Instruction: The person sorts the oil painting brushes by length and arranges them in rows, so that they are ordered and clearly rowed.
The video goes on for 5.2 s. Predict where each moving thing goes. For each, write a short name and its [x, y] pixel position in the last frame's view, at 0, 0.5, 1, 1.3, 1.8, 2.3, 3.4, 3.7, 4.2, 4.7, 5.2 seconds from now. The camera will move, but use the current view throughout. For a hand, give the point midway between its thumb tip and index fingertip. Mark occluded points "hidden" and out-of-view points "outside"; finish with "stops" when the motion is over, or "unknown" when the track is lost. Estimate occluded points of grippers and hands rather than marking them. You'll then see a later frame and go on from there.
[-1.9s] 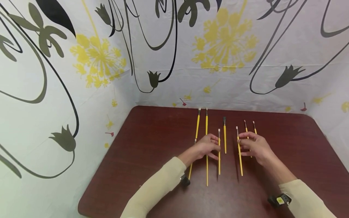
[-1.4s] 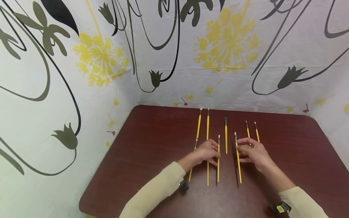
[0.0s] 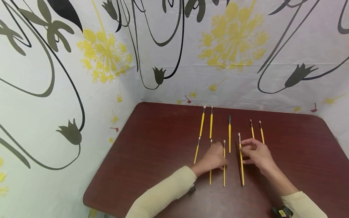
thin yellow paintbrush with white bristles: [242, 159] [241, 162] [240, 164] [241, 166] [239, 167] stops
left hand: [227, 156] [227, 157] [228, 152] [222, 140] [213, 137] [218, 137] [255, 131] [256, 131] [259, 134] [256, 132] [259, 134]
right hand: [243, 146] [243, 148] [243, 151] [244, 153] [241, 155] [240, 157] [273, 135] [279, 135] stops

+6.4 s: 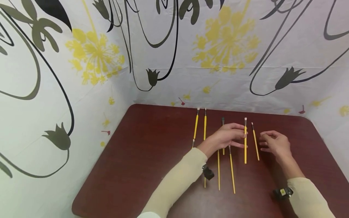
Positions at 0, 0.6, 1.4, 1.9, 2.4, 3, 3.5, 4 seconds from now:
yellow paintbrush with flat white bristles: [245, 140] [234, 148] [227, 153] [227, 154] [226, 154] [234, 156] [243, 164] [252, 170]
yellow paintbrush with flat white bristles: [256, 142] [256, 142] [255, 141] [255, 141] [255, 141] [257, 149] [261, 157] hidden
left hand: [250, 132] [240, 139] [231, 143] [232, 145] [231, 145] [238, 147] [247, 155] [255, 162]
right hand: [264, 133] [259, 134] [257, 134] [257, 134] [255, 133] [257, 139] [261, 146] unknown

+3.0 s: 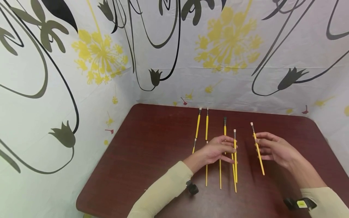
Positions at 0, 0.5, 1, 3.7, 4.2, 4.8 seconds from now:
yellow paintbrush with flat white bristles: [236, 156] [244, 164] [253, 170] hidden [254, 173] [254, 173]
yellow paintbrush with flat white bristles: [258, 149] [263, 157] hidden [264, 166] [267, 170] [269, 174]
left hand: [239, 147] [248, 155] [257, 162] unknown
right hand: [258, 139] [263, 146] unknown

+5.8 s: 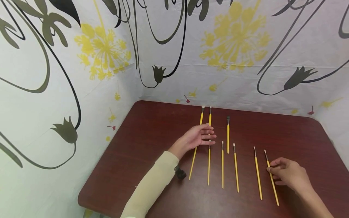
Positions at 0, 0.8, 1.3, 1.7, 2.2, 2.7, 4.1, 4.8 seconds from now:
yellow paintbrush with wide dark bristles: [228, 135] [228, 135] [228, 135] [228, 135] [229, 135] [229, 132] [225, 123] [223, 124]
left hand: [214, 126] [227, 122] [233, 124] [234, 125] [234, 128] [233, 123] [228, 114] [227, 116]

